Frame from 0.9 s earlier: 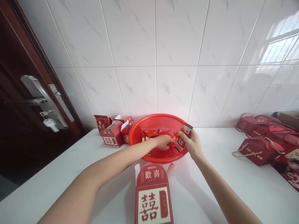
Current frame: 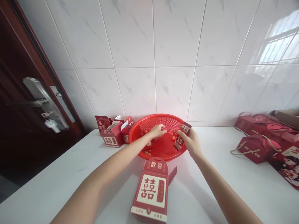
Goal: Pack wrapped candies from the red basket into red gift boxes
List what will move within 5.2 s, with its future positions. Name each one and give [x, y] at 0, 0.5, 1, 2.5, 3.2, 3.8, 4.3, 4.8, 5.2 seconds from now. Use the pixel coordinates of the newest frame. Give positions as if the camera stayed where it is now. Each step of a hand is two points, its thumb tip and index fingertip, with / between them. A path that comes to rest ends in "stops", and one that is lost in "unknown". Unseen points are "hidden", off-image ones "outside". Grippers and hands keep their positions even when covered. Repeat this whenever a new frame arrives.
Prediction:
long dark red candy packet: [182, 137] [182, 137] [182, 137] [182, 137] [182, 137] [182, 137] [182, 137] [177, 138] [175, 139]
small red and white candy: hidden hidden hidden [159, 132] [160, 133] [162, 134] [164, 131] [168, 132] [165, 133]
left hand: [166, 132]/[166, 130] [160, 129]/[159, 128] [159, 135]/[157, 133] [159, 126]/[157, 126] [161, 138]/[159, 139] [164, 137]/[162, 137] [168, 135]/[165, 135] [172, 131]/[169, 134] [168, 133]/[167, 133]
right hand: [177, 129]/[178, 128] [178, 129]/[179, 128] [177, 129]/[179, 129] [177, 130]/[179, 130] [177, 131]/[178, 130] [176, 131]/[178, 131] [176, 132]/[178, 131] [175, 129]/[173, 129] [172, 130]/[172, 131]

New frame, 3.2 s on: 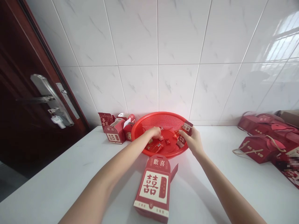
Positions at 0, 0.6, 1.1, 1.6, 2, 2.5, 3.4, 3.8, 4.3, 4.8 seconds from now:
long dark red candy packet: [184, 135] [184, 135] [184, 135] [179, 136] [178, 137] [173, 142] [167, 145] stops
small red and gold candy: [177, 134] [177, 133] [176, 134] [174, 132] [172, 133] [172, 133] [170, 132] stops
small red and white candy: [162, 131] [164, 132] [166, 129] [170, 129] [168, 130] [167, 130] [165, 128] [166, 128] [169, 130] [168, 131]
left hand: [163, 136]/[160, 136] [166, 134]/[164, 135] [170, 133]/[167, 132] [174, 128]/[171, 132] [171, 130]/[169, 130] [170, 131]/[167, 129] [169, 128]/[168, 129] [169, 127]/[168, 128] [171, 131]/[170, 130] [171, 131]/[170, 130]
right hand: [179, 129]/[181, 128] [179, 129]/[181, 129] [178, 130]/[180, 129] [177, 127]/[176, 126] [175, 127]/[175, 129] [175, 127]/[176, 127] [174, 129]/[175, 131] [170, 132]/[172, 132] stops

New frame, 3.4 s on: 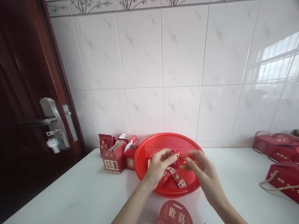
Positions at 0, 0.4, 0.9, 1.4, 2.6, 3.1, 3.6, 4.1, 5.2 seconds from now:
small red and gold candy: [182, 161] [182, 158] [185, 159] [184, 159] [181, 160] [184, 162] [183, 159] [186, 154] [185, 160]
left hand: [181, 156]/[179, 157] [180, 156]/[179, 155] [183, 160]/[181, 158] [184, 160]/[182, 158] [184, 160]/[180, 158] [183, 161]/[181, 159] [183, 164]/[180, 157] [182, 158]/[181, 153] [175, 157]/[184, 153]
right hand: [187, 157]/[188, 159] [184, 162]/[184, 160] [184, 162]/[184, 163] [184, 162]/[185, 163] [181, 162]/[181, 161] [181, 164]/[185, 158] [180, 160]/[183, 156] [183, 153]/[185, 154] [188, 163]/[189, 169]

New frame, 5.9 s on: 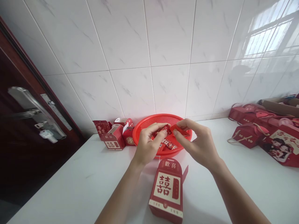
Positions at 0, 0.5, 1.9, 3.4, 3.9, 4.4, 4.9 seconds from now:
small red and white candy: [167, 129] [166, 129] [167, 130] [167, 130] [167, 127] [168, 126] [174, 129]
left hand: [166, 129]/[172, 125] [165, 129]/[172, 124] [167, 130]/[173, 126] [168, 131]/[174, 127] [169, 129]/[174, 125] [171, 128]/[170, 125] [159, 121]/[160, 123]
right hand: [177, 131]/[174, 133] [177, 131]/[175, 134] [179, 133]/[176, 137] [178, 133]/[176, 137] [176, 129]/[178, 132] [172, 125]/[174, 128] [175, 123]/[177, 126]

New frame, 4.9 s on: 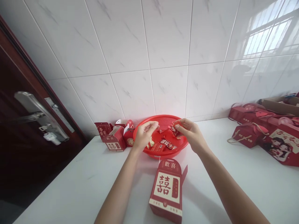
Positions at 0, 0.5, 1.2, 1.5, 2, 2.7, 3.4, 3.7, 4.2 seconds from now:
small red and gold candy: [176, 128] [175, 133] [174, 134] [174, 134] [174, 135] [177, 130] [202, 146] [201, 148] [204, 156]
small red and white candy: [172, 129] [171, 131] [171, 132] [171, 132] [170, 132] [176, 134] [198, 153] [197, 154] [199, 162]
large red illustrated snack packet: hidden hidden [155, 132] [153, 130] [153, 129] [154, 123] [156, 133] [159, 125] [173, 151]
left hand: [158, 122]/[159, 124] [156, 153]/[164, 145] [154, 135]/[156, 129] [150, 127]/[152, 125] [150, 126]/[151, 124] [148, 128]/[151, 128] [158, 135]/[157, 133] [161, 124]/[161, 128] [176, 156]/[171, 140]
right hand: [174, 124]/[175, 126] [172, 128]/[173, 129] [172, 129]/[173, 130] [172, 129]/[173, 131] [172, 129]/[173, 131] [173, 127]/[175, 129] [199, 147]/[200, 151] [199, 149]/[197, 152] [200, 156]/[196, 161]

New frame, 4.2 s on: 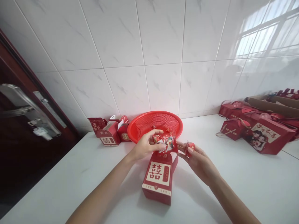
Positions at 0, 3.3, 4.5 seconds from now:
red double-happiness gift box: [159, 176] [159, 176] [158, 187]
small red and gold candy: [191, 146] [185, 157] [187, 154]
small red and white candy: [187, 151] [179, 162] [182, 159]
large red illustrated snack packet: [164, 143] [170, 156] [172, 151]
left hand: [167, 147]/[164, 134] outside [154, 204]/[140, 155]
right hand: [187, 146]/[184, 151] [179, 157]/[183, 167] [183, 154]/[183, 159]

